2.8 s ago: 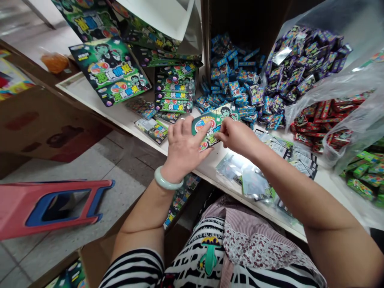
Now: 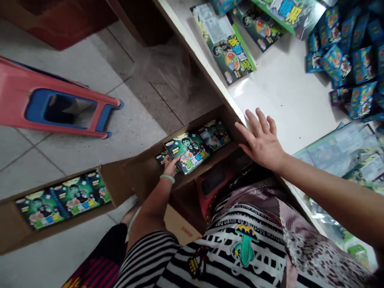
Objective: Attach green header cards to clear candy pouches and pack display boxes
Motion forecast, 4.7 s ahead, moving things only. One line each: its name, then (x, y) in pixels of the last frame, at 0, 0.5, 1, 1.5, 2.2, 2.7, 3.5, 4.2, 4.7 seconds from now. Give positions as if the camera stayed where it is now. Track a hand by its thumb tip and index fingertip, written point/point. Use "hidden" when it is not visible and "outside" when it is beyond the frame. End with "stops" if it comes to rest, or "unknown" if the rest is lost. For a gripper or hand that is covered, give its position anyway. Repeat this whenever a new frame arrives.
closed green printed display box: (187, 152) (177, 160) (170, 165) (170, 165) (170, 165) (170, 165) hidden hidden hidden
open display box with white interior and raised lid: hidden hidden hidden hidden outside (351, 148) outside stops
right hand: (187, 141)/(179, 119) (188, 140)/(178, 125) (182, 139)/(175, 121) (211, 154)/(208, 134) (262, 173)/(254, 159) (308, 208)/(295, 195) outside outside outside/(366, 238)

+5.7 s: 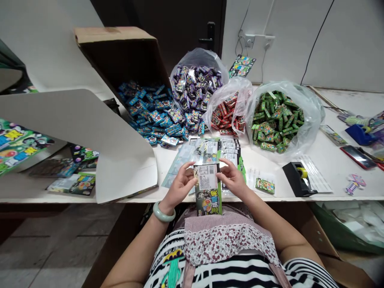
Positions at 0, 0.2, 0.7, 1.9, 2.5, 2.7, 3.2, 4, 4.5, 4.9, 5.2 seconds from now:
green and black printed card in clear pouch: (208, 189) (203, 185) (196, 170) (195, 174) (191, 183) (193, 183) (194, 170) (192, 188) (182, 174) (186, 179) (200, 168)
small green candy pack: hidden hidden hidden hidden (268, 149) (268, 149) (268, 149) (268, 149) (275, 157) (271, 153) (240, 155)
left hand: (143, 174)/(142, 159) (142, 169)/(142, 164) (147, 158)/(145, 159) (148, 162)/(149, 161) (149, 161)/(146, 158) (150, 161)/(146, 158) (154, 160)/(153, 160) (149, 161)/(149, 155) (138, 158)/(132, 153) (139, 165)/(132, 158) (152, 158)/(149, 154)
right hand: (163, 171)/(162, 159) (161, 168)/(160, 166) (157, 160)/(161, 160) (157, 162)/(157, 161) (207, 167)/(206, 167) (206, 168)/(206, 168) (164, 154)/(166, 155) (158, 155)/(156, 155) (212, 146)/(214, 143) (211, 145)/(212, 141) (191, 149)/(187, 149)

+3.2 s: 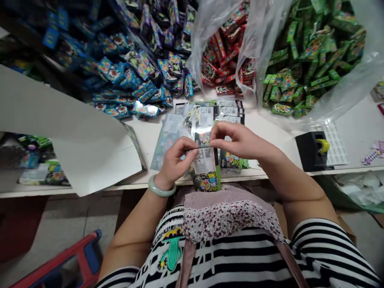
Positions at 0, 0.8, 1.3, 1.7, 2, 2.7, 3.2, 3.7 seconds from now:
green and black printed card in clear pouch: (206, 168) (193, 185) (178, 160) (183, 164) (206, 157) (207, 146) (206, 145) (202, 148)
small green candy pack: (281, 109) (281, 109) (320, 129) (319, 125) (291, 138) (227, 133) (243, 133) (233, 144)
left hand: (145, 147)/(143, 146) (139, 144)/(138, 137) (124, 138)/(116, 130) (128, 145)/(119, 137) (144, 140)/(139, 133) (158, 146)/(152, 129) (150, 154)/(148, 128) (148, 158)/(144, 132)
right hand: (158, 142)/(162, 142) (151, 134)/(149, 134) (224, 111)/(226, 107) (224, 111)/(225, 103) (199, 121)/(192, 120) (166, 145)/(165, 121) (178, 144)/(175, 121) (174, 154)/(162, 134)

